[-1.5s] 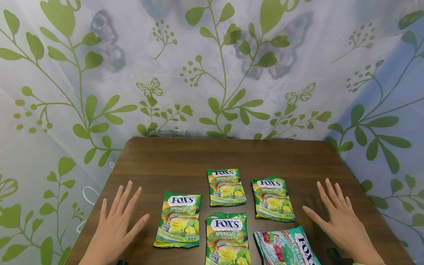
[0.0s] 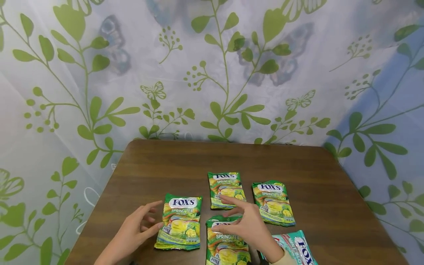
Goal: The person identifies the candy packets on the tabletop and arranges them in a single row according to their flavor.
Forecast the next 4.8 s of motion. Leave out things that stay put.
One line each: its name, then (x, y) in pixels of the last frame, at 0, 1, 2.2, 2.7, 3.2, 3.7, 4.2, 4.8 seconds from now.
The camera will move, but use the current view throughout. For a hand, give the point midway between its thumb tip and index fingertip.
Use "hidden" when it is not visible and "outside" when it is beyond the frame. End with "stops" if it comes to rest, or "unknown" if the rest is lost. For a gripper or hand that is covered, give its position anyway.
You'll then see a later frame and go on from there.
green Fox's candy packet: (180, 222) (180, 221) (172, 211) (160, 186) (153, 173) (148, 164) (144, 165) (144, 165)
left hand: (165, 214) (172, 219) (167, 210) (155, 186) (148, 171) (142, 162) (138, 162) (137, 162)
right hand: (221, 211) (193, 217) (184, 209) (173, 185) (167, 172) (160, 165) (157, 166) (157, 167)

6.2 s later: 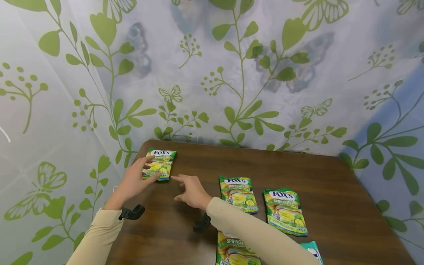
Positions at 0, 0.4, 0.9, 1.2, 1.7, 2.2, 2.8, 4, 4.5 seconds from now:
left hand: (160, 165) (169, 180) (180, 196) (190, 201) (205, 204) (218, 200) (228, 200) (232, 195) (233, 195)
right hand: (175, 188) (181, 203) (193, 213) (205, 212) (219, 205) (235, 198) (249, 192) stops

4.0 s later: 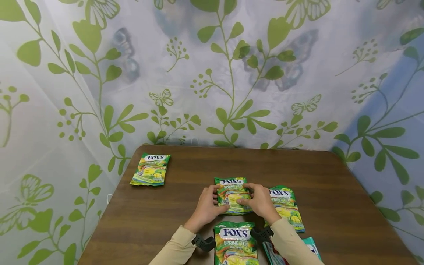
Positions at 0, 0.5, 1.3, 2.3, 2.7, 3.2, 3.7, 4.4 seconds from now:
green Fox's candy packet: (233, 196) (232, 196) (231, 195) (213, 190) (203, 183) (194, 175) (187, 171) (184, 170)
left hand: (228, 196) (229, 196) (228, 195) (208, 189) (199, 181) (190, 173) (184, 169) (180, 167)
right hand: (243, 193) (243, 193) (241, 194) (222, 189) (213, 181) (204, 173) (196, 170) (194, 169)

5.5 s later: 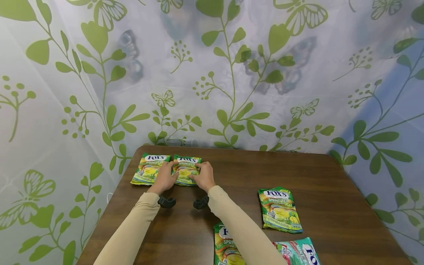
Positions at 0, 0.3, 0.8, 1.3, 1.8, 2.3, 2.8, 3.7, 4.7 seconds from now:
left hand: (181, 168) (181, 169) (182, 170) (185, 170) (193, 177) (200, 189) (217, 205) (252, 220) (266, 213)
right hand: (195, 170) (195, 170) (196, 171) (199, 172) (201, 180) (207, 199) (224, 211) (265, 219) (291, 207)

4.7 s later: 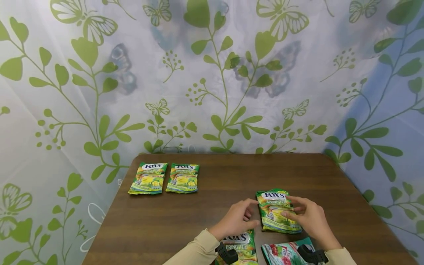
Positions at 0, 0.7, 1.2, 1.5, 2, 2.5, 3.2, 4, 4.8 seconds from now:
green Fox's candy packet: (278, 211) (278, 211) (278, 211) (278, 211) (277, 211) (278, 210) (273, 208) (264, 204) (247, 196)
left hand: (262, 214) (265, 208) (269, 210) (270, 211) (270, 210) (270, 210) (267, 207) (257, 201) (240, 194)
right hand: (287, 206) (288, 205) (285, 206) (285, 207) (285, 208) (285, 208) (281, 206) (273, 202) (257, 195)

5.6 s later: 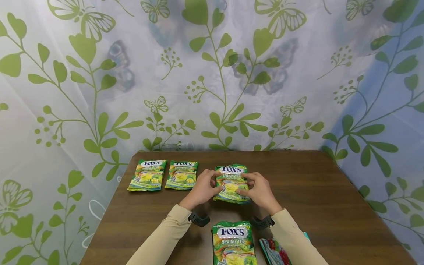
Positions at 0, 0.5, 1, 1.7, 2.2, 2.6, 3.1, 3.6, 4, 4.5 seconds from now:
green Fox's candy packet: (231, 183) (226, 177) (220, 175) stops
left hand: (225, 182) (219, 176) (215, 173) (212, 173) (212, 172) (213, 173) (213, 173) (213, 172) (215, 171) (220, 175)
right hand: (242, 182) (236, 177) (230, 174) (227, 173) (227, 174) (228, 174) (227, 174) (228, 174) (230, 173) (229, 176)

